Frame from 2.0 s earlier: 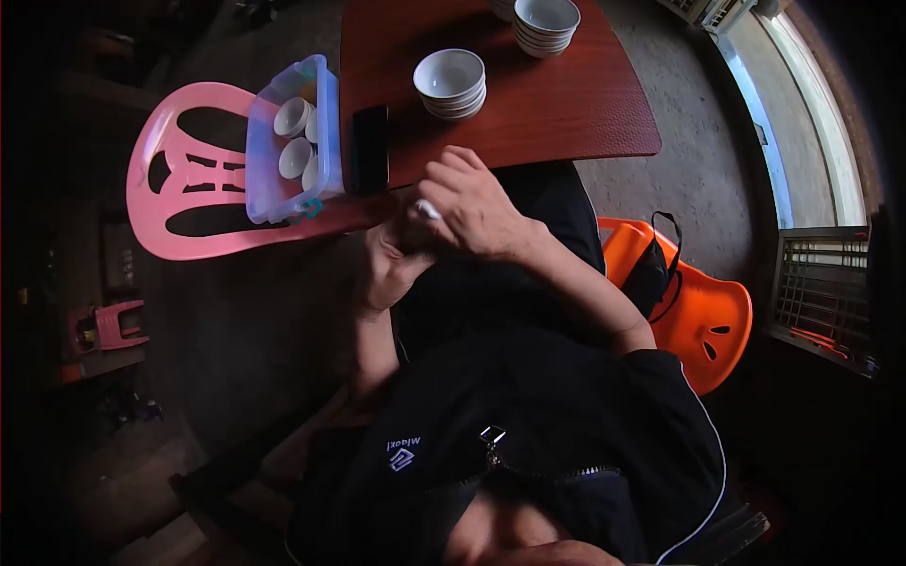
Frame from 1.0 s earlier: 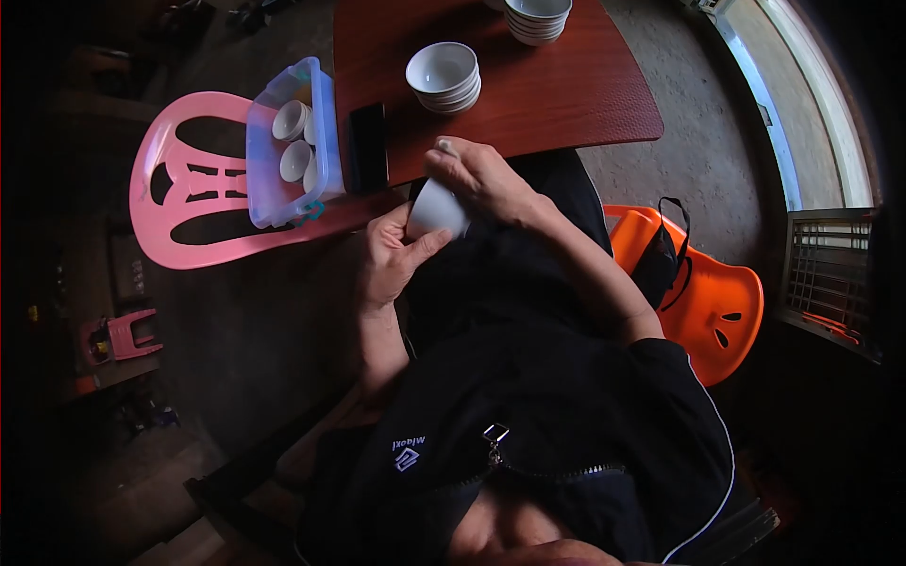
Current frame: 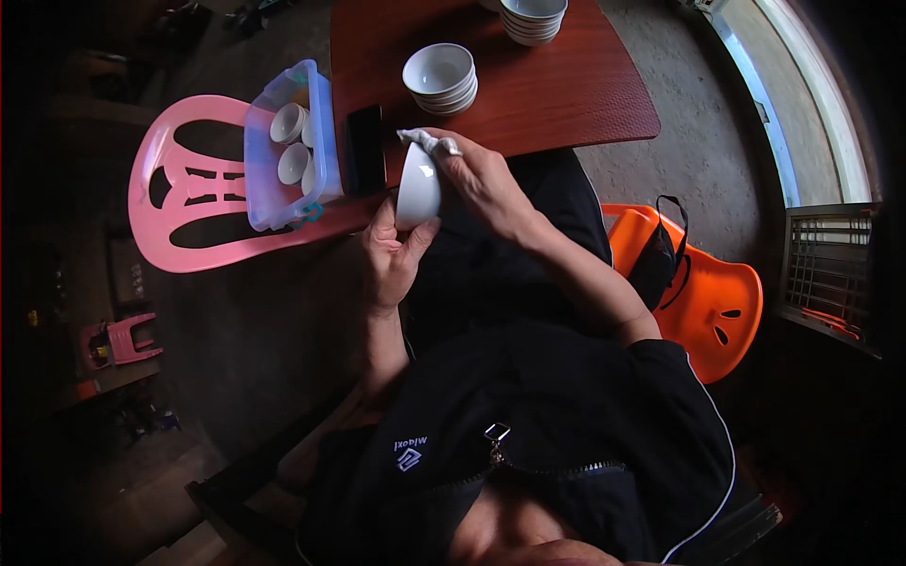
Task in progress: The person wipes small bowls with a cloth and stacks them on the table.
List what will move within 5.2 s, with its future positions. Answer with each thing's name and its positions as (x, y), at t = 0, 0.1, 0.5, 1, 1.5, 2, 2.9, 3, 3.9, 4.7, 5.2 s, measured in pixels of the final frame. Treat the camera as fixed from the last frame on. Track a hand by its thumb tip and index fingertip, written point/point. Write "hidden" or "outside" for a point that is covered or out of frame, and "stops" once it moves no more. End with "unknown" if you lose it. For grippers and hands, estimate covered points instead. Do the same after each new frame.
small white bowl: (422, 185) (410, 196) (400, 181) (412, 198) (421, 218) (424, 222) (431, 199) (437, 193) (405, 175) (411, 210) (423, 210)
white wiping cloth: (430, 141) (411, 200) (432, 151) (430, 160) (412, 194) (443, 169) (443, 158) (455, 146) (428, 140) (417, 210) (414, 196)
left hand: (435, 217)/(428, 191) (416, 221)/(411, 193) (399, 216)/(387, 186) (423, 217)/(419, 196) (425, 228)/(421, 219) (428, 236)/(423, 220) (426, 221)/(424, 202) (431, 215)/(427, 201) (404, 200)/(394, 171) (425, 213)/(416, 205) (439, 225)/(431, 203)
right hand: (438, 157)/(421, 130) (414, 213)/(384, 171) (440, 165)/(425, 131) (417, 163)/(404, 145) (398, 211)/(413, 192) (421, 185)/(437, 185) (437, 143)/(431, 162) (451, 133)/(435, 156) (438, 153)/(427, 133) (412, 206)/(398, 185) (428, 195)/(430, 186)

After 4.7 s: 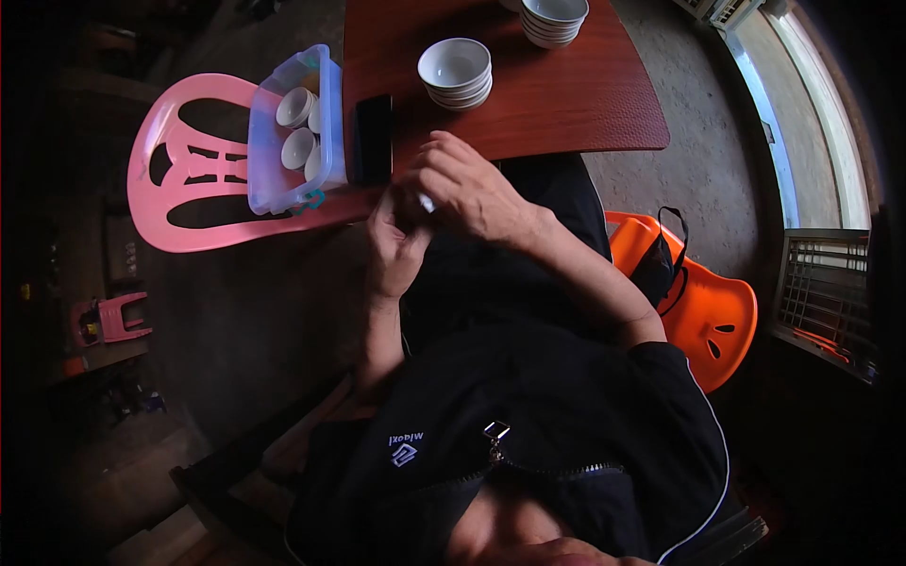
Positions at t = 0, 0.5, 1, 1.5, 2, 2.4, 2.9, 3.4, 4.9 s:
small white bowl: (420, 202) (431, 203) (446, 178) (448, 187) (426, 176) (420, 174) (433, 211) (444, 197) (426, 181)
white wiping cloth: (426, 202) (423, 189) (490, 145) (468, 134) (444, 137) (448, 139) (460, 158) (482, 158) (426, 149)
left hand: (434, 207)/(425, 198) (446, 220)/(440, 197) (424, 218)/(416, 189) (442, 204)/(440, 201) (416, 198)/(421, 179) (398, 196)/(410, 185) (424, 214)/(415, 223) (405, 208)/(409, 189) (398, 193)/(404, 169)
right hand: (422, 199)/(409, 176) (438, 189)/(441, 180) (486, 123)/(460, 143) (457, 143)/(447, 147) (451, 155)/(430, 121) (456, 146)/(438, 121) (437, 163)/(451, 177) (480, 143)/(459, 173) (426, 208)/(402, 178)

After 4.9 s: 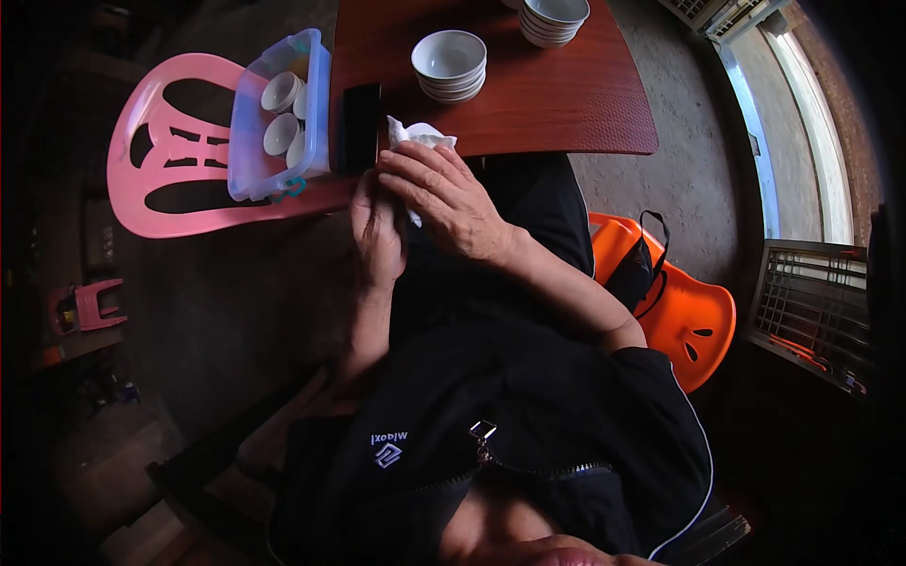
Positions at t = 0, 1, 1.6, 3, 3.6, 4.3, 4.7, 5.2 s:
small white bowl: (415, 173) (451, 161) (460, 101) (419, 91) (436, 117) (459, 98) (454, 100) (469, 103)
white wiping cloth: (418, 140) (501, 124) (527, 81) (419, 41) (471, 70) (514, 60) (508, 75) (516, 60)
left hand: (384, 184)/(392, 159) (403, 156)/(415, 146) (391, 99)/(405, 78) (401, 94)/(411, 68) (424, 110)/(433, 115) (413, 101)/(430, 96) (396, 93)/(410, 82) (419, 92)/(429, 84)
right hand: (413, 200)/(391, 168) (492, 113)/(474, 140) (519, 69)/(489, 75) (418, 103)/(396, 56) (445, 68)/(453, 87) (495, 47)/(465, 69) (501, 55)/(469, 73) (498, 49)/(470, 77)

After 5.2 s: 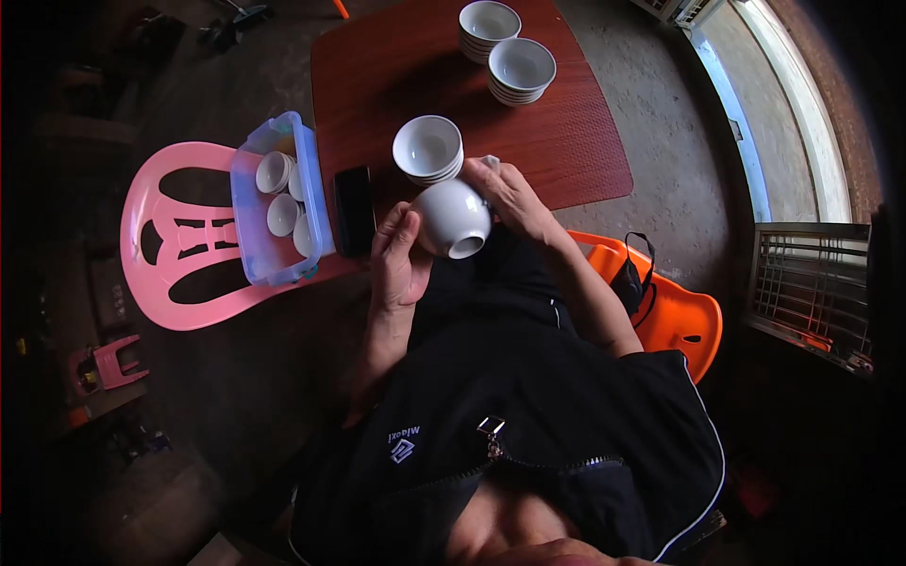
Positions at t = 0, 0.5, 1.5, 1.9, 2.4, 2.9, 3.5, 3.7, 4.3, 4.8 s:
small white bowl: (452, 218) (452, 200) (452, 235) (438, 218) (440, 226) (445, 226) (427, 194) (421, 192) (447, 187) (419, 205)
white wiping cloth: (488, 164) (465, 164) (475, 182) (491, 191) (481, 188) (453, 190) (459, 172) (473, 188) (497, 179) (443, 245)
left hand: (407, 216)/(415, 207) (446, 216)/(461, 194) (433, 235)/(443, 227) (389, 214)/(407, 207) (430, 230)/(429, 221) (438, 219)/(432, 219) (380, 198)/(408, 176) (371, 198)/(394, 175) (396, 193)/(431, 169) (365, 197)/(412, 185)
right hand: (470, 159)/(449, 185) (469, 172)/(457, 151) (451, 188)/(455, 204) (485, 169)/(457, 190) (456, 192)/(458, 201) (443, 209)/(447, 198) (455, 169)/(447, 149) (469, 179)/(448, 196) (491, 173)/(464, 176) (439, 248)/(437, 229)

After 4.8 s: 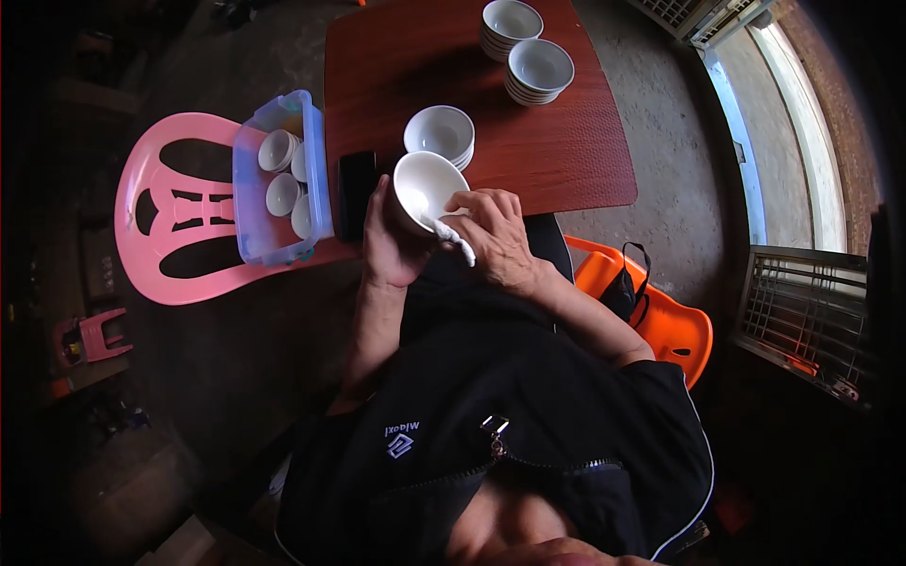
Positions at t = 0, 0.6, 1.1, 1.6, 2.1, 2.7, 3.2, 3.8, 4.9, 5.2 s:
small white bowl: (429, 192) (441, 215) (441, 213) (436, 204) (431, 204) (427, 200) (438, 212) (427, 203) (434, 218) (433, 220)
white wiping cloth: (450, 235) (464, 179) (480, 206) (470, 215) (464, 209) (458, 226) (465, 194) (455, 226) (456, 196) (457, 200)
left hand: (375, 180)/(424, 172) (434, 239)/(436, 176) (439, 248)/(431, 170) (440, 245)/(427, 168) (437, 247)/(422, 173) (435, 221)/(413, 172) (437, 220)/(426, 174) (440, 227)/(419, 173) (419, 218)/(422, 181) (421, 217)/(427, 181)
right hand: (446, 238)/(446, 219) (467, 197)/(465, 171) (467, 207)/(471, 201) (458, 210)/(453, 216) (452, 206)/(448, 208) (445, 217)/(445, 227) (454, 197)/(455, 194) (444, 215)/(440, 235) (443, 208)/(451, 201) (444, 199)/(450, 188)

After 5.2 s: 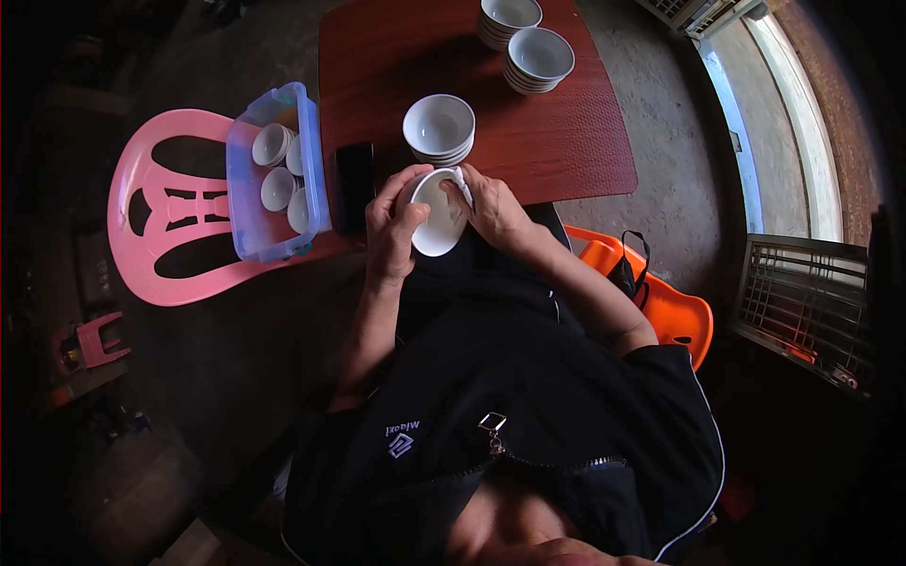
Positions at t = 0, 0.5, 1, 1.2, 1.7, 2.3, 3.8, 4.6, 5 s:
small white bowl: (436, 211) (434, 201) (435, 194) (425, 191) (435, 196) (427, 195) (420, 192) (422, 197) (423, 186)
white wiping cloth: (459, 190) (463, 196) (467, 189) (474, 179) (436, 211) (415, 198) (403, 207) (412, 220) (413, 203)
left hand: (425, 207)/(430, 171) (428, 211)/(423, 163) (429, 198)/(417, 160) (407, 190)/(407, 162) (401, 187)/(414, 172) (392, 187)/(406, 166) (376, 192)/(392, 163) (385, 190)/(397, 166) (367, 193)/(385, 156)
right hand: (446, 189)/(451, 177) (449, 189)/(449, 199) (456, 184)/(453, 182) (468, 195)/(467, 161) (444, 255)/(415, 229) (411, 253)/(401, 198) (405, 231)/(398, 207) (430, 250)/(410, 228) (431, 236)/(417, 209)

